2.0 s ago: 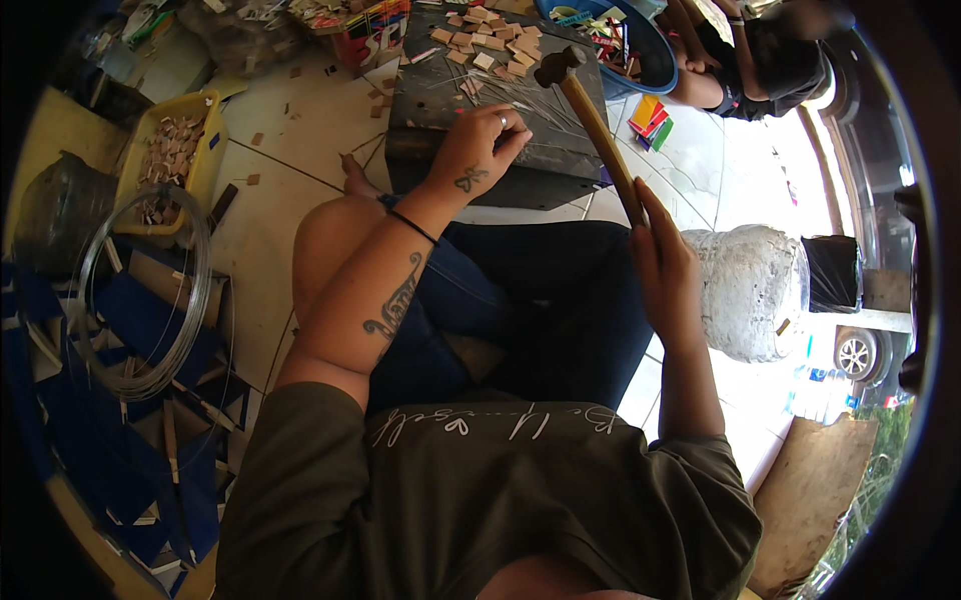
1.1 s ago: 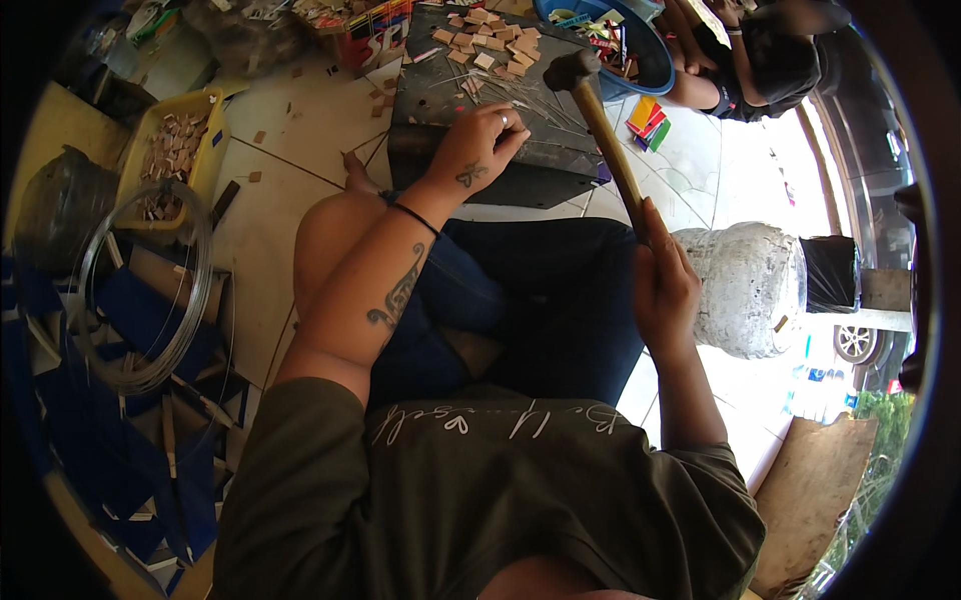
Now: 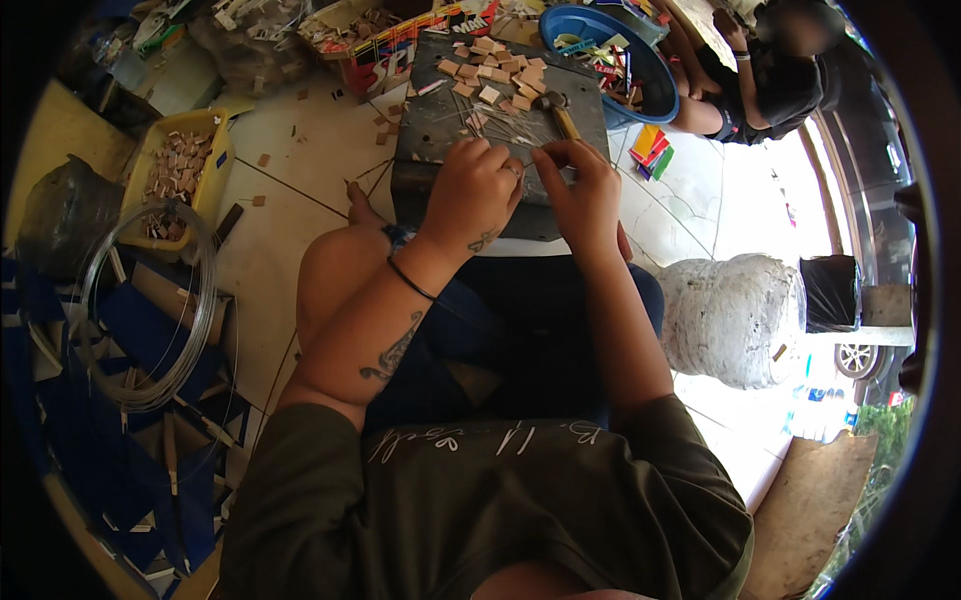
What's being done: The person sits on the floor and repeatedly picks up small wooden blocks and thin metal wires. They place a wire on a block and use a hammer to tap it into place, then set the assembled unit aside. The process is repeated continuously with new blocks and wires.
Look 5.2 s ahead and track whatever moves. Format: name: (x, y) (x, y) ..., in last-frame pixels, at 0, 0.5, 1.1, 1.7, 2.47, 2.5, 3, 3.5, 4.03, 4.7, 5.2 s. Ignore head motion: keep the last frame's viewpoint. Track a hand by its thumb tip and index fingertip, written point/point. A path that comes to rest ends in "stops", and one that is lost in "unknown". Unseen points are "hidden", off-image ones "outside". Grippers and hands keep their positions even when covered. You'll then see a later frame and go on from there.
wooden-handled hammer: (572, 132) (572, 132) (572, 132) (572, 132) (572, 132) (572, 132) (572, 132) (572, 132) (572, 132) (602, 180) (617, 192)
small wooden block: (514, 165) (526, 164) (536, 171) (542, 182) (539, 174) (538, 174) (543, 182) (531, 182) (533, 172) hidden hidden
short thin metal wire: (527, 163) (534, 158) (541, 169) hidden hidden hidden (548, 175) (543, 173) (542, 166) hidden hidden
left hand: (516, 182)/(513, 176) (520, 155)/(531, 174) (523, 160)/(535, 197) (527, 175)/(534, 212) (540, 176)/(535, 207) (540, 175)/(534, 209) (544, 181)/(534, 219) (530, 191)/(522, 182) (528, 179)/(522, 175) (531, 170)/(519, 173) (530, 171)/(517, 173)
right hand: (534, 163)/(547, 148) (543, 160)/(543, 157) (545, 166)/(542, 165) (552, 167)/(551, 184) (544, 158)/(542, 165) (544, 156)/(542, 166) (554, 163)/(549, 181) (552, 159)/(558, 159) (553, 173)/(565, 161) (628, 269)/(629, 229) (645, 295)/(654, 248)

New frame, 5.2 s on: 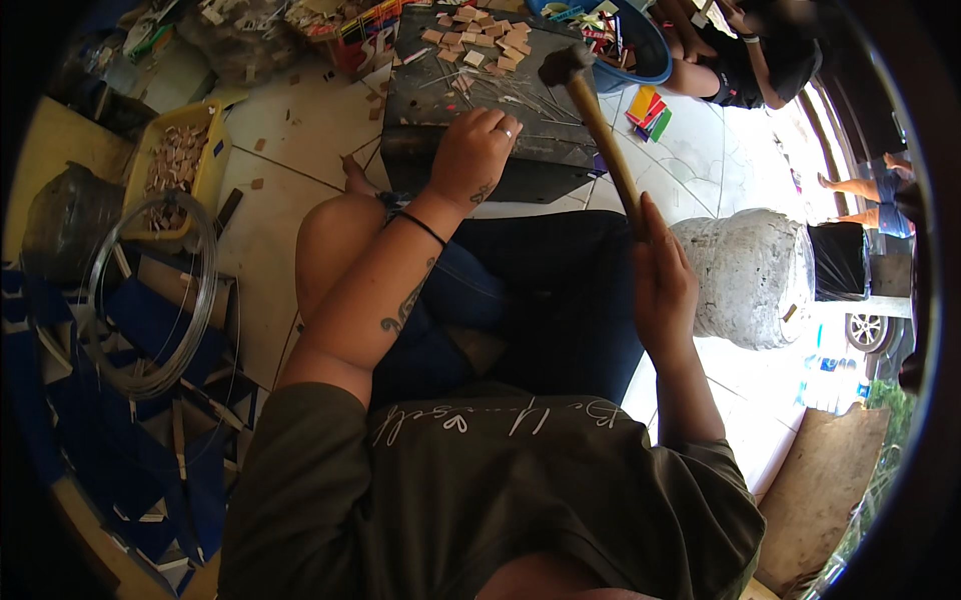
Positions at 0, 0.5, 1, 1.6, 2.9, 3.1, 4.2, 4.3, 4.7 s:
wooden-handled hammer: (605, 139) (602, 145) (595, 143) (595, 110) (574, 79) stops
small wooden block: hidden hidden hidden hidden (449, 53) (449, 53) (515, 140) stops
left hand: (519, 129)/(507, 132) (517, 132)/(507, 132) (517, 132)/(507, 135) (499, 118)/(492, 114) (452, 52)/(447, 37) (449, 49)/(442, 41) (517, 147)/(510, 136) stops
right hand: (643, 244)/(647, 192) (634, 244)/(635, 195) (626, 245)/(625, 197) (620, 173)/(622, 142) (526, 99)/(532, 97) (519, 101)/(526, 97) (536, 117)/(543, 112) (532, 122)/(540, 119) (531, 129)/(540, 126)

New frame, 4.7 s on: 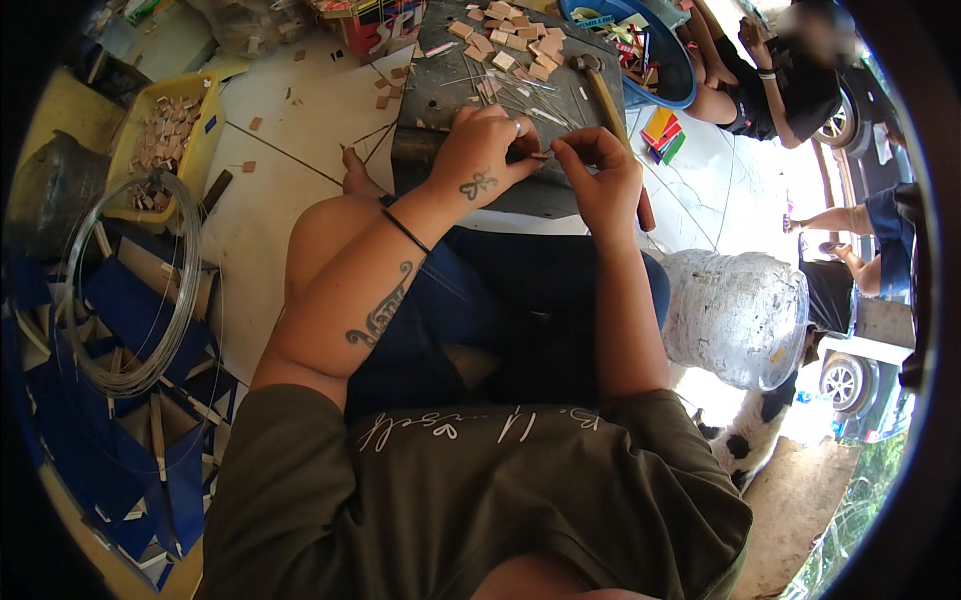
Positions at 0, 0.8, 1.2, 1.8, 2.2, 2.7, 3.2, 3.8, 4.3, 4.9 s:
wooden-handled hammer: (608, 108) (608, 108) (608, 108) (612, 118) (614, 152) (633, 188) (624, 193) (622, 189) (620, 168) (605, 94)
left hand: (536, 163)/(531, 152) (537, 163)/(531, 152) (536, 163)/(531, 153) (548, 150)/(541, 149) (548, 154)/(537, 153) (544, 152)/(535, 152) (544, 153)/(534, 154) (543, 152)/(534, 152) (545, 152)/(534, 151) (178, 137)/(172, 136)
right hand: (555, 147)/(564, 145) (554, 148)/(562, 144) (550, 145)/(559, 142) (608, 153)/(638, 135) (635, 228)/(632, 195) (648, 288)/(652, 240) (637, 285)/(645, 236) (637, 282)/(647, 235) (632, 261)/(640, 217) (594, 130)/(605, 116)

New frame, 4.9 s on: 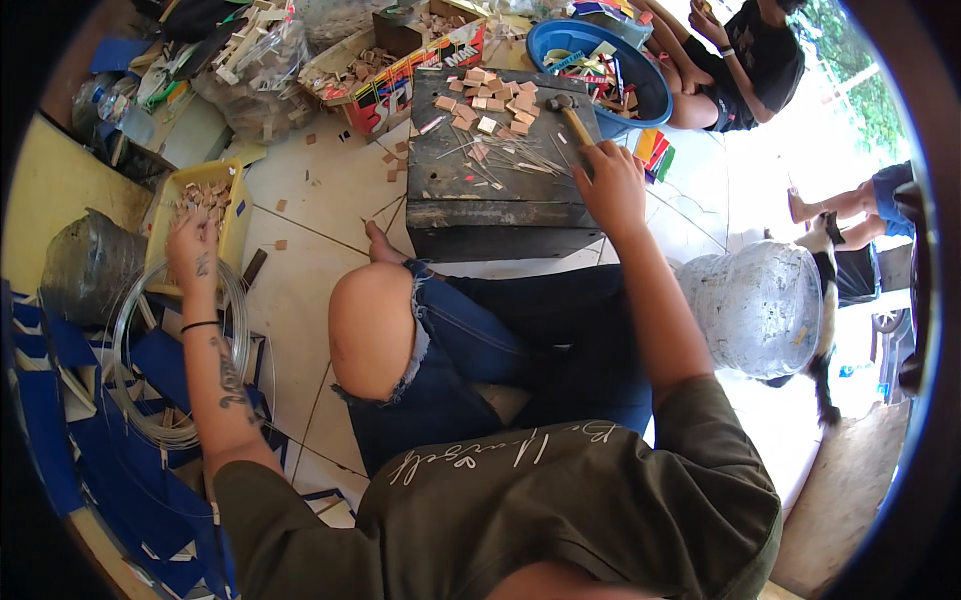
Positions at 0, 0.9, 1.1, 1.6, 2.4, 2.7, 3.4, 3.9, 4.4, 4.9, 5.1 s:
wooden-handled hammer: (581, 133) (584, 137) (584, 137) (584, 137) (584, 137) (584, 137) (595, 146) (610, 202) (613, 203) (596, 219) (612, 204)
small wooden block: hidden (516, 131) (526, 136) (528, 201) (527, 199) (526, 199) hidden hidden hidden hidden hidden
short thin metal wire: hidden (584, 168) (581, 170) (549, 185) (537, 195) (534, 196) hidden hidden hidden hidden hidden
left hand: (214, 221)/(208, 220) (515, 138)/(506, 123) (530, 143)/(528, 128) (526, 208)/(524, 198) (526, 205)/(522, 199) (526, 204)/(521, 196) (536, 189)/(529, 190) stops
right hand: (579, 168)/(586, 154) (584, 167)/(583, 157) (584, 165)/(583, 161) (548, 182)/(557, 176) (540, 185)/(547, 181) (535, 190)/(540, 182) (615, 186)/(622, 157) (645, 288)/(644, 241) (641, 294)/(638, 248) stops

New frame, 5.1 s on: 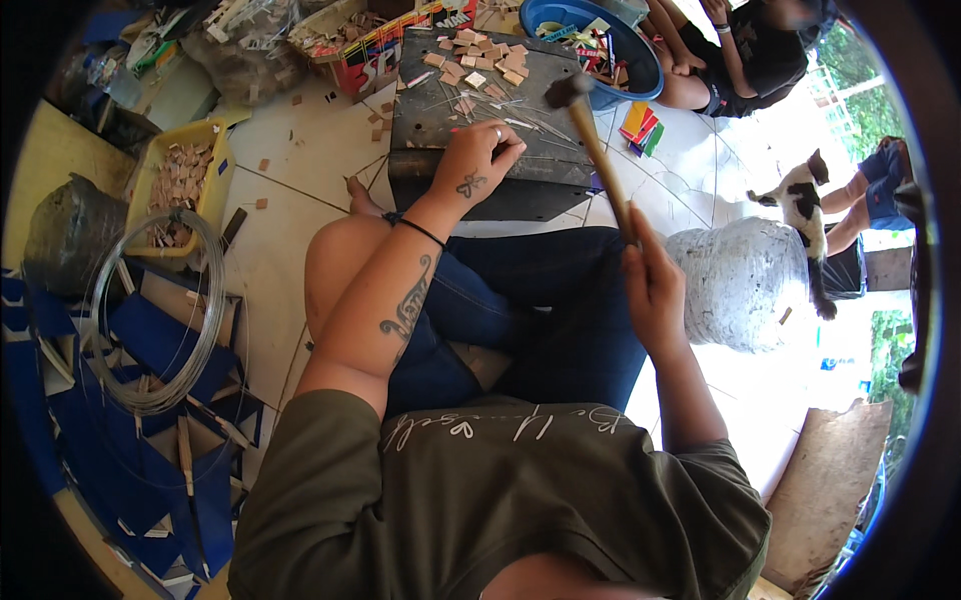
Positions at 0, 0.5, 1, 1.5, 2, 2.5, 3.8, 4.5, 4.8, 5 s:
wooden-handled hammer: (599, 159) (605, 155) (591, 179) (574, 198) (579, 203) (592, 189) (582, 181) (593, 155) (573, 168) (595, 142)
left hand: (521, 148)/(514, 149) (520, 148)/(514, 149) (514, 170)/(506, 158) (507, 173)/(499, 168) (507, 173)/(497, 168) (501, 163)/(496, 153) (512, 149)/(507, 146) stops
right hand: (623, 253)/(623, 209) (631, 247)/(634, 201) (612, 261)/(617, 225) (600, 272)/(602, 234) (604, 274)/(605, 237) (614, 269)/(618, 230) (608, 262)/(612, 222) (621, 250)/(622, 202) (615, 254)/(610, 210) (621, 227)/(624, 185)

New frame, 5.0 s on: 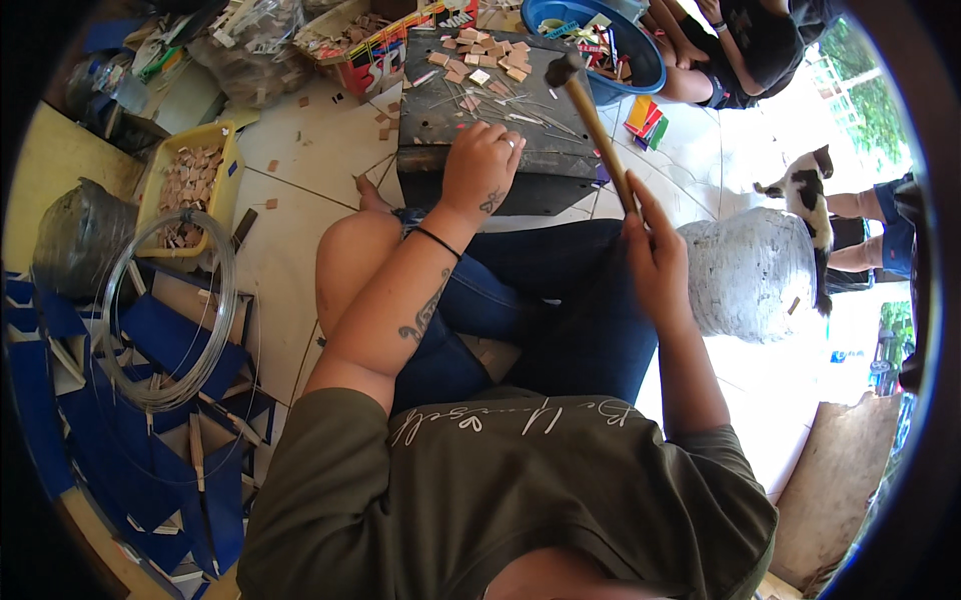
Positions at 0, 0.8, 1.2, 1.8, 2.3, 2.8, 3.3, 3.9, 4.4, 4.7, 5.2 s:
wooden-handled hammer: (598, 133) (563, 88) (569, 97) (569, 97) (569, 97) (569, 97) (569, 97) (569, 97) (577, 110) (595, 124) (586, 156)
small wooden block: hidden hidden hidden (522, 68) (512, 150) (513, 149) (515, 148) (515, 146) hidden hidden hidden
short thin metal wire: hidden hidden hidden (564, 100) (532, 150) (523, 146) (524, 144) (522, 144) hidden hidden hidden
left hand: (522, 143)/(515, 145) (199, 161)/(186, 154) (471, 59)/(470, 40) (516, 74)/(520, 62) (513, 155)/(509, 147) (515, 156)/(509, 147) (516, 155)/(508, 148) (517, 152)/(511, 144) (525, 141)/(519, 141) stops
right hand: (626, 217)/(628, 176) (547, 129)/(553, 116) (551, 111)/(556, 108) (566, 110)/(559, 104) (535, 129)/(533, 127) (527, 135)/(530, 132) (527, 136)/(532, 134) (523, 137)/(527, 134) (592, 149)/(605, 126) (619, 184)/(610, 155) (622, 241)/(618, 192)

